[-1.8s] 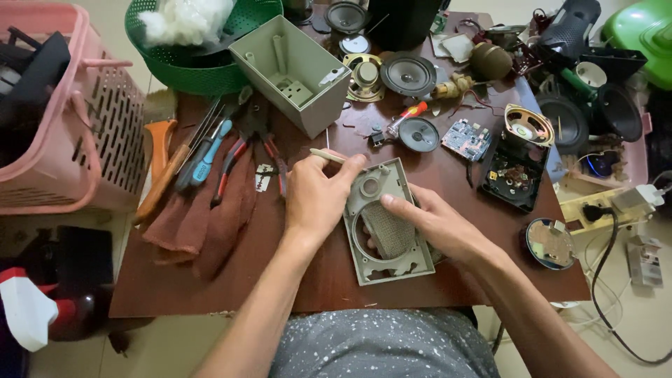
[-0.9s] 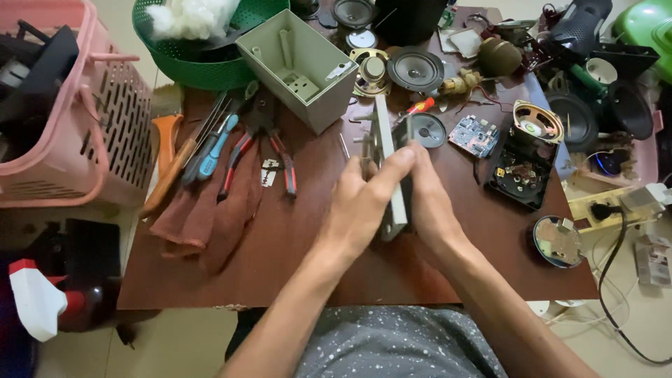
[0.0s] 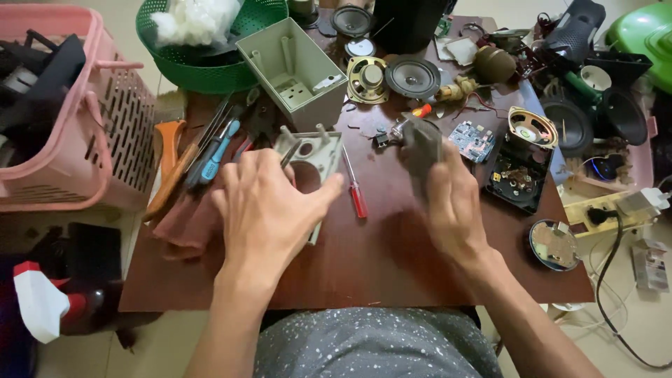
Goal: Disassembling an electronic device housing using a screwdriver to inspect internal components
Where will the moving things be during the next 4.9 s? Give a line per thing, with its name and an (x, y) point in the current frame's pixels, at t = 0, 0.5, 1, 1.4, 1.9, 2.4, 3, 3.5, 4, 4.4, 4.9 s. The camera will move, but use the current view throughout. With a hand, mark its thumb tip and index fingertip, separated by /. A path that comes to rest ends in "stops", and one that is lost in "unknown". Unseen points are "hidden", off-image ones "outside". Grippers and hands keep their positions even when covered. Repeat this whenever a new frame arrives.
gray plastic speaker front panel: (308, 178) (266, 169) (271, 162) (288, 162) (279, 157) (238, 144) stops
gray mesh speaker grille: (422, 158) (392, 173) (399, 172) (396, 168) (390, 172) (402, 178) (398, 182) (393, 181) (378, 175) (379, 172) (412, 176)
metal tweezers: (290, 154) (292, 158) (294, 161) (295, 167) (298, 175) (293, 173) (286, 175) (299, 158) (305, 145) (292, 150) (292, 150)
double-edge razor blade: (270, 176) (270, 176) (270, 176) (270, 176) (270, 176) (270, 176) (270, 176) (330, 168) (334, 168) (335, 174) (336, 184)
small red-handled screwdriver: (354, 187) (354, 187) (354, 187) (354, 187) (354, 187) (354, 187) (354, 187) (354, 187) (354, 187) (343, 183) (350, 154)
red and black pliers: (259, 131) (259, 131) (259, 131) (259, 131) (259, 131) (259, 131) (259, 131) (288, 141) stops
left hand: (338, 180)/(288, 190) (295, 176)/(258, 168) (306, 173)/(274, 161) (322, 181)/(289, 158) (314, 175)/(284, 150) (273, 156)/(243, 136) (287, 219)/(285, 201) (319, 191)/(320, 181) (319, 180)/(321, 165) (326, 185)/(316, 174) (324, 197)/(322, 191)
right hand: (436, 164)/(413, 133) (384, 196)/(406, 143) (392, 193)/(407, 147) (389, 188)/(405, 147) (377, 191)/(398, 149) (387, 198)/(412, 160) (381, 199)/(408, 162) (370, 198)/(402, 160) (359, 188)/(386, 154) (361, 182)/(378, 151) (350, 195)/(359, 169)

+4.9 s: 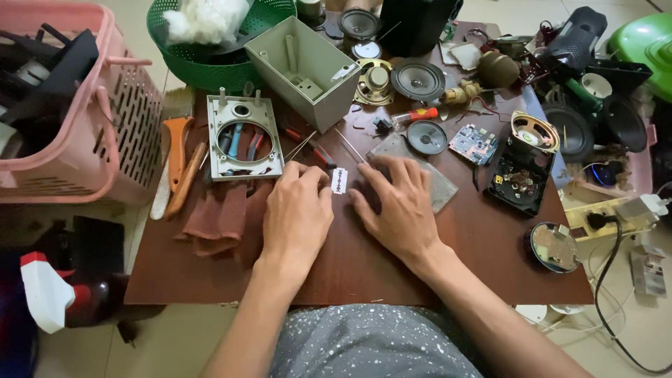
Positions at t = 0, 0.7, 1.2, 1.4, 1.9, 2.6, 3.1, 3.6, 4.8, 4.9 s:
gray mesh speaker grille: (413, 173) (413, 173) (413, 173) (413, 173) (398, 168) (395, 166) (390, 162) (387, 161) (397, 167) (396, 170)
double-edge razor blade: (339, 181) (341, 180) (339, 183) (342, 180) (348, 170) (357, 156) (351, 153) (369, 161) (360, 151) (359, 149)
small red-handled screwdriver: (354, 151) (352, 146) (352, 146) (352, 146) (365, 170) (344, 132) stops
left hand: (326, 194)/(325, 188) (335, 185)/(330, 179) (332, 184)/(330, 181) (333, 182)/(331, 178) (361, 176)/(369, 171) (358, 162)/(363, 161) (350, 160)/(354, 156) (368, 166)/(371, 167) (360, 157)/(363, 159) (359, 155)/(362, 156)
right hand: (352, 193)/(361, 167) (342, 201)/(351, 176) (336, 197)/(350, 177) (345, 195)/(350, 182) (386, 173)/(399, 152) (371, 183)/(405, 174) (375, 174)/(400, 135) (377, 179)/(396, 135) (385, 168)/(401, 171) (387, 170)/(403, 172)

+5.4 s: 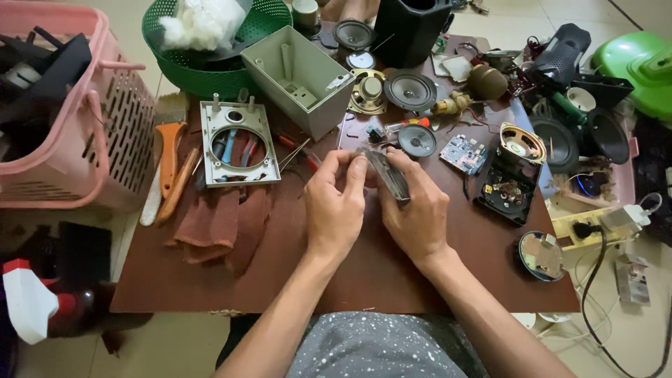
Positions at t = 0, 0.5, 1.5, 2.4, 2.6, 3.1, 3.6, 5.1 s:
gray mesh speaker grille: (387, 173) (389, 175) (394, 173) (398, 172) (391, 156) (383, 151) stops
double-edge razor blade: (362, 153) (365, 154) (368, 150) (376, 151) (365, 131) (360, 121) (356, 125) (357, 126)
left hand: (363, 161)/(369, 162) (363, 162)/(367, 164) (371, 159)/(371, 159) (380, 159)/(379, 165) (369, 134)/(367, 140) (362, 130)/(360, 133) stops
right hand: (381, 180)/(388, 159) (380, 179)/(388, 156) (386, 180)/(392, 154) (391, 179)/(395, 151) (381, 160)/(389, 127) (370, 158)/(381, 128) (371, 159)/(374, 130) (375, 161)/(373, 130)

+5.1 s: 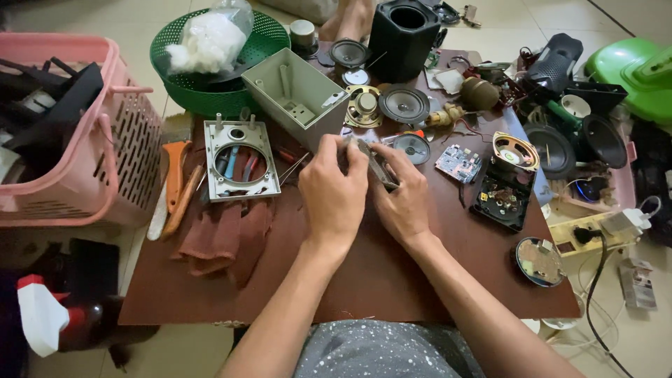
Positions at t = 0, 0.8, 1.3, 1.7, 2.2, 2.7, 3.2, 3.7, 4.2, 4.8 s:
left hand: (353, 145)/(352, 149) (355, 144)/(352, 147) (354, 143)/(351, 146) (360, 148)/(357, 152) (359, 147)/(356, 148) (361, 146)/(358, 146) (359, 141)/(358, 145) (385, 174)/(385, 176) (389, 180)/(388, 185) (389, 174)/(389, 181)

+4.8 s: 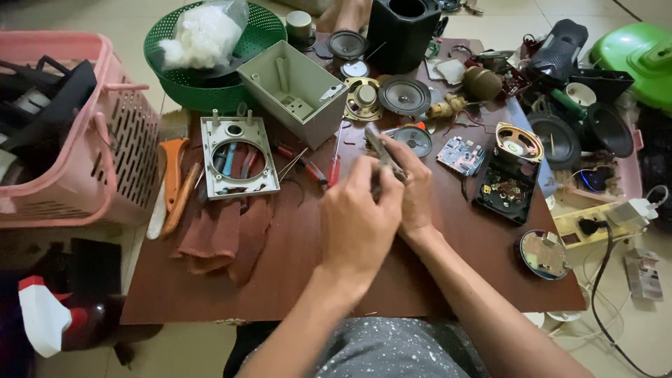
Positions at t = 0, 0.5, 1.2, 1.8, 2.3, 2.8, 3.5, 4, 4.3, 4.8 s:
left hand: (389, 170)/(389, 177) (396, 177)/(394, 183) (387, 168)/(386, 175) (382, 164)/(380, 169) (392, 171)/(391, 175) (392, 171)/(391, 173) (387, 166)/(383, 170) (381, 160)/(380, 164) (389, 166)/(386, 170) (386, 161)/(384, 163)

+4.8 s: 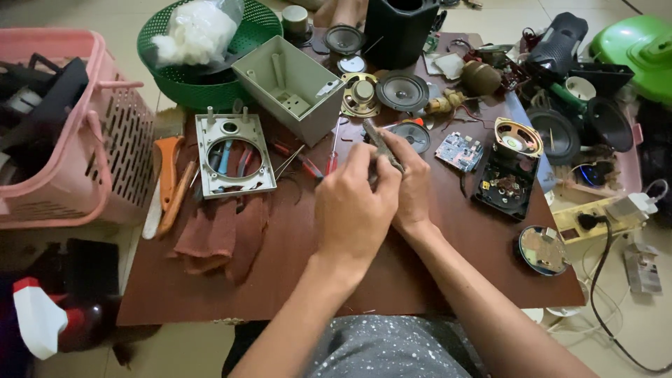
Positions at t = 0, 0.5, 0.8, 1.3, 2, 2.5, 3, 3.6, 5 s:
wooden-handled knife: (181, 190) (181, 190) (181, 190) (181, 190) (181, 190) (181, 190) (181, 190) (181, 190) (364, 144)
left hand: (383, 160)/(381, 162) (394, 170)/(393, 173) (390, 165)/(388, 169) (390, 166)/(390, 171) (390, 163)/(389, 168) (400, 179)/(398, 183) (342, 172)/(339, 177) (258, 153)/(256, 147) (354, 182)/(363, 141)
right hand: (371, 160)/(376, 134) (375, 156)/(376, 132) (378, 155)/(376, 128) (376, 161)/(375, 135) (374, 157)/(374, 132) (370, 155)/(377, 129) (381, 142)/(395, 127) (375, 147)/(393, 129) (369, 156)/(388, 131)

